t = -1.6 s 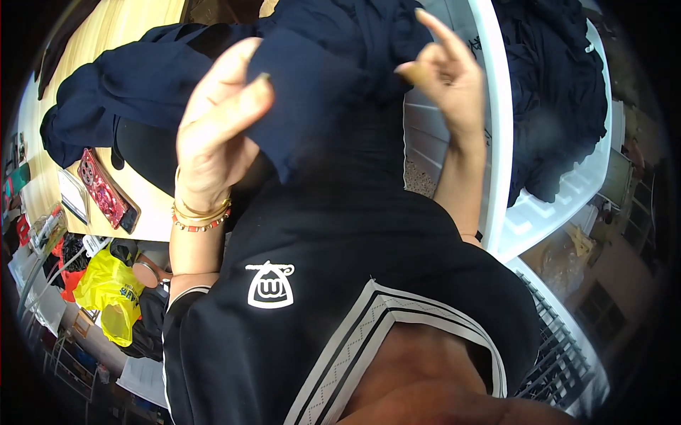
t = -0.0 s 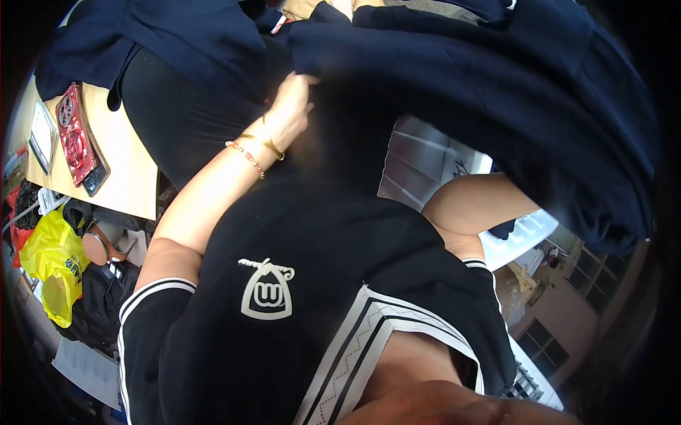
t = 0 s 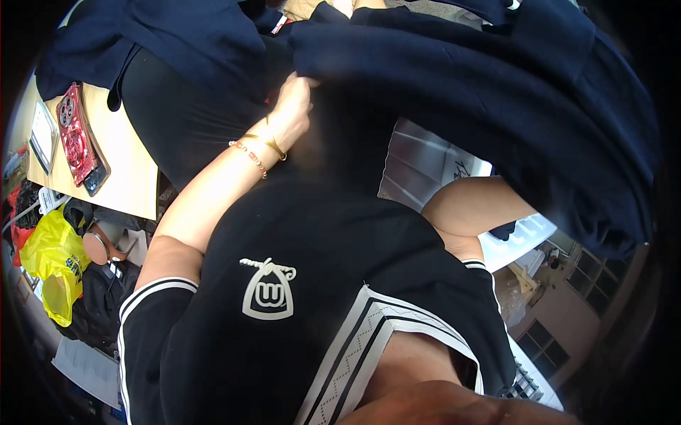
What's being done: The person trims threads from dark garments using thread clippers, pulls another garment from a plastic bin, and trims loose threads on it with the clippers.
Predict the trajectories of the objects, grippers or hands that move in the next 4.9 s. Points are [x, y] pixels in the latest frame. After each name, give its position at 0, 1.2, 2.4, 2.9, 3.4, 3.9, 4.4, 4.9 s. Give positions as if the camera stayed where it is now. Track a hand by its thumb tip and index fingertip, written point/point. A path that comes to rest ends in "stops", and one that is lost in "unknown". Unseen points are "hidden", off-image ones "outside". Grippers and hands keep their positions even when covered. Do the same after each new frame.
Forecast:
black thread clippers: hidden hidden [435, 95] [433, 107] [430, 120] [438, 118] [398, 121] [371, 135]
navy buttoned garment: [490, 90] [411, 52] [369, 86] [380, 75] [363, 85] [375, 112] [358, 106] [375, 87]
left hand: [315, 76]/[311, 71] [495, 180]/[486, 169] [336, 86]/[331, 74] unknown
right hand: [574, 162]/[563, 108] [494, 116]/[486, 100] [406, 94]/[405, 83] [384, 122]/[377, 75] [437, 108]/[420, 99] [417, 107]/[434, 94] [377, 114]/[385, 106] [351, 134]/[358, 115]

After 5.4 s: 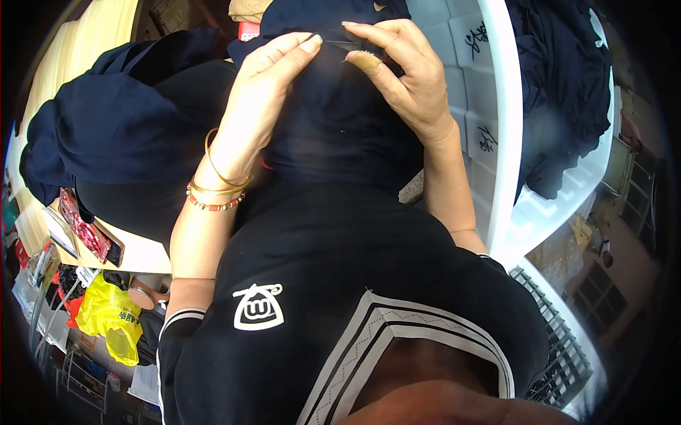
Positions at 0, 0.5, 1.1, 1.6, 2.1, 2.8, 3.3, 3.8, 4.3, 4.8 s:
black thread clippers: [360, 46] [351, 46] [377, 88] [360, 117] [332, 105] [336, 102] [335, 102] [383, 105] [368, 138] [377, 141]
navy buttoned garment: [335, 90] [340, 95] [334, 113] [327, 123] [318, 131] [313, 117] [313, 117] [335, 120] [335, 121] [334, 128]
left hand: [311, 43]/[326, 36] [316, 53]/[327, 41] [296, 87]/[289, 105] [293, 101]/[306, 114] [296, 111]/[309, 125] [304, 107]/[323, 112] [307, 109]/[323, 114] [311, 115]/[325, 120] [338, 113]/[344, 121] [321, 120]/[330, 123]
right hand: [353, 59]/[351, 32] [351, 60]/[346, 37] [368, 98]/[362, 77] [351, 133]/[342, 108] [334, 117]/[326, 87] [339, 117]/[341, 93] [341, 113]/[341, 92] [380, 114]/[382, 94] [365, 151]/[364, 130] [371, 152]/[369, 128]

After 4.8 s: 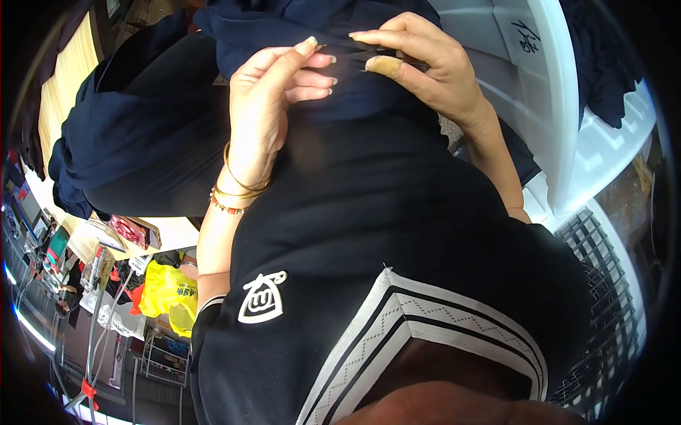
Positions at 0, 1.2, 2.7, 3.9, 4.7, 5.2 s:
black thread clippers: [377, 52] [344, 55] outside outside outside outside
navy buttoned garment: [330, 53] [309, 55] [306, 3] [317, 12] outside outside
navy garment: [122, 127] [122, 127] [45, 185] [130, 69] [88, 101] [88, 101]
left hand: [300, 47]/[315, 48] [274, 71]/[286, 68] unknown
right hand: [374, 66]/[360, 38] [351, 62]/[345, 30] outside outside outside outside

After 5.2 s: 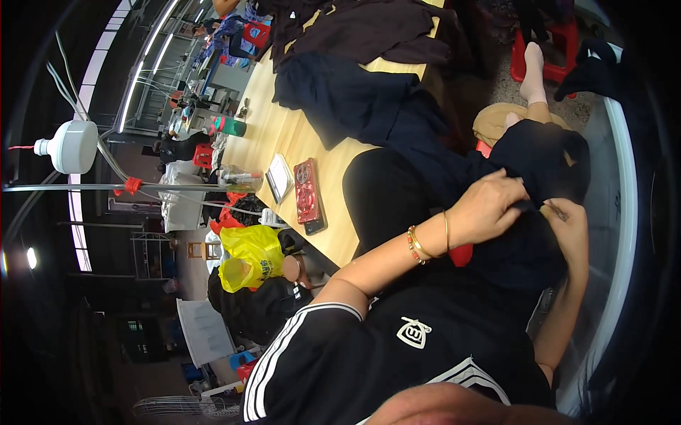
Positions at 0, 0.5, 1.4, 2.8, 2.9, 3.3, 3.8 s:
black thread clippers: [555, 210] [589, 244] [583, 232] [561, 234] [562, 239] [585, 243] [570, 225]
navy buttoned garment: [527, 207] [531, 209] [531, 225] [526, 208] [528, 188] [526, 206] [521, 221]
left hand: [517, 213]/[523, 201] [529, 207]/[528, 166] [521, 208]/[525, 205] [537, 215]/[537, 218] [538, 217]/[537, 220] [525, 224]/[520, 224] [510, 199]/[516, 197]
right hand: [546, 208]/[547, 205] [593, 237]/[592, 236] [572, 227]/[572, 219] [546, 235]/[556, 213] [539, 237]/[554, 212] [569, 229]/[574, 241] [551, 223]/[562, 199]

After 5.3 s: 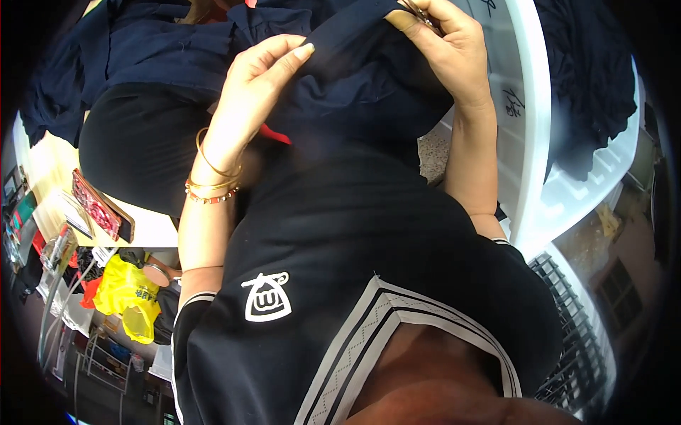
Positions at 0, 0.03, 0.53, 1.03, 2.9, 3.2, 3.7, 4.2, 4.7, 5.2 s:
black thread clippers: [417, 13] [417, 12] [333, 49] [332, 45] [397, 26] [410, 29] [376, 116] [422, 72] [422, 65] [421, 57]
navy buttoned garment: [356, 69] [357, 69] [327, 79] hidden [308, 8] [318, 8] [342, 32] [357, 44] [326, 25] [356, 44]
navy garment: [138, 53] [138, 53] [138, 53] [138, 53] [65, 76] [142, 28] stops
left hand: [307, 55]/[316, 48] [306, 54]/[316, 46] [292, 44]/[307, 41] unknown
right hand: [384, 20]/[394, 16] [384, 20]/[394, 14] [339, 60]/[327, 36] [333, 52]/[328, 27] [366, 23]/[381, 1] [386, 26]/[393, 16] [378, 112]/[380, 105] [408, 69]/[415, 50] [408, 64]/[413, 47] [408, 54]/[404, 42]

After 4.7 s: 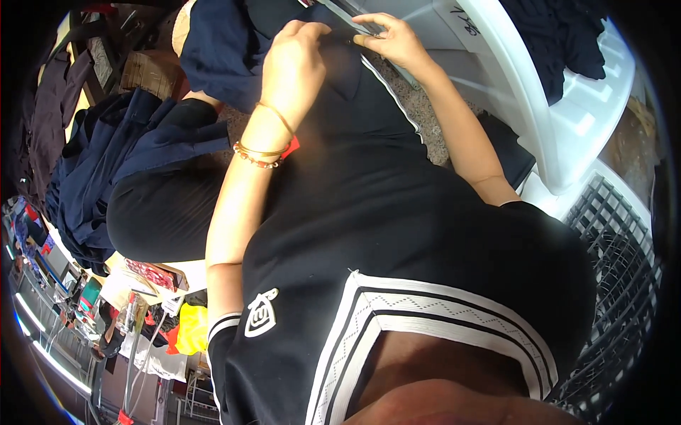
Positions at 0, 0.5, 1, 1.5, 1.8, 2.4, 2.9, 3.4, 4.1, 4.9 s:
black thread clippers: [370, 31] [362, 24] [382, 10] outside outside [373, 5] [333, 39] [333, 30] outside [328, 49]
navy buttoned garment: [255, 48] [287, 50] [280, 47] [263, 44] [280, 52] [269, 57] [279, 60] [278, 63] [295, 51] [270, 52]
left hand: [314, 42]/[327, 28] [253, 34]/[269, 13] [309, 48]/[316, 31] [333, 61]/[313, 20] [293, 47]/[302, 36] [277, 66]/[290, 54] [273, 61]/[286, 45] [274, 60]/[287, 44] [293, 77]/[302, 59] [291, 71]/[300, 56]
right hand: [356, 37]/[352, 18] [347, 28]/[338, 20] [356, 19]/[353, 15] [366, 17]/[363, 15] outside/[418, 7] [325, 24]/outside [332, 57]/[313, 14] [327, 45]/[317, 12] [384, 19]/[377, 3] [333, 68]/[313, 46]

